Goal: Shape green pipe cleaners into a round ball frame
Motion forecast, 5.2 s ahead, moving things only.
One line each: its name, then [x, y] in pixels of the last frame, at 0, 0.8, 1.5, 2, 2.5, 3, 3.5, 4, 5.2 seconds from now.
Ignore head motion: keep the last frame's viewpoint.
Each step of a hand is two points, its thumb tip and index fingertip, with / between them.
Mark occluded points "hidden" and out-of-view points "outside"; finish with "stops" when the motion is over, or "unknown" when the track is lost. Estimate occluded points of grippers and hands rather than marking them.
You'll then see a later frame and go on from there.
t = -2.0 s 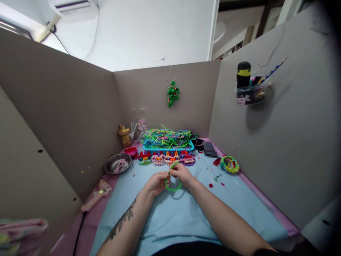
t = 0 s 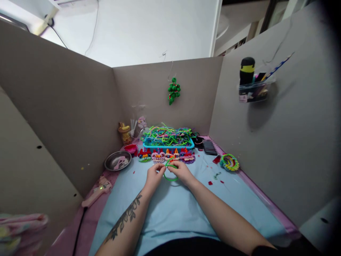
green pipe cleaner loop: [170, 173] [172, 173] [171, 184] [169, 177] [170, 175] [171, 176] [172, 177] [170, 176] [169, 177]
left hand: [165, 168]/[166, 168] [168, 170]/[168, 172] [168, 177]/[169, 179] [165, 172]/[165, 174] [167, 170]/[166, 173] [165, 170]/[165, 172] [168, 170]/[167, 174] [168, 172]/[167, 174] [165, 170]/[165, 172]
right hand: [168, 168]/[170, 169] [171, 167]/[171, 168] [170, 180]/[170, 174] [170, 170]/[167, 170] [170, 169]/[167, 167] [170, 169]/[168, 167] [169, 170]/[171, 170] [170, 166]/[169, 168] [172, 167]/[169, 161]

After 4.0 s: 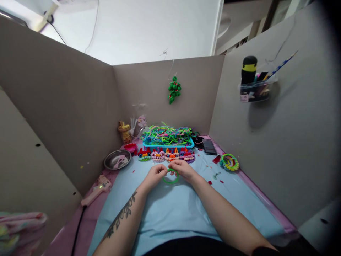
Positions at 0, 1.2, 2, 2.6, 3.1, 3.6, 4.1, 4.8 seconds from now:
right hand: [170, 166]/[169, 168] [172, 166]/[169, 160] [169, 173]/[168, 174] [167, 170]/[165, 169] [167, 168]/[169, 170] [167, 169]/[167, 171] [169, 166]/[169, 171] [171, 170]/[170, 173]

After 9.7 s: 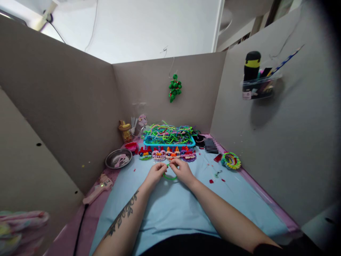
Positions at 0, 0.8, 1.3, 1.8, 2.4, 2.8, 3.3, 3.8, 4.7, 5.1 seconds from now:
right hand: [172, 165]/[170, 167] [170, 167]/[169, 169] [172, 164]/[171, 166] [169, 164]/[169, 171] [168, 166]/[170, 170] [168, 168]/[171, 171] [169, 171]/[169, 174] [174, 158]/[172, 162] [172, 163]/[172, 167] [169, 167]/[169, 170]

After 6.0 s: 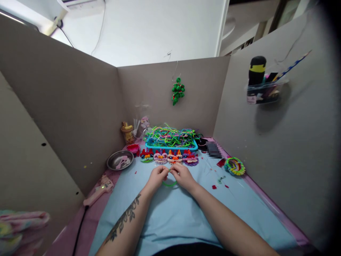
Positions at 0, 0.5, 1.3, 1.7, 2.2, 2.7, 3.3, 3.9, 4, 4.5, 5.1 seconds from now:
green pipe cleaner loop: [170, 178] [169, 171] [168, 173] [170, 175] [170, 178] [166, 171] [171, 172] [168, 167] [168, 166] [171, 166] [169, 168]
left hand: [169, 169]/[168, 174] [166, 166]/[165, 169] [166, 167]/[164, 171] [169, 169]/[168, 172] [169, 171]/[167, 174] [163, 165]/[161, 169] [166, 167]/[164, 171] [161, 162]/[161, 168] [161, 162]/[161, 167] [166, 166]/[166, 167] [163, 164]/[162, 168]
right hand: [172, 171]/[170, 173] [173, 168]/[174, 170] [175, 168]/[176, 172] [172, 170]/[172, 170] [172, 171]/[172, 175] [172, 167]/[171, 165] [174, 167]/[175, 166] [173, 168]/[172, 165] [173, 168]/[173, 164] [177, 164]/[177, 161] [175, 163]/[173, 163]

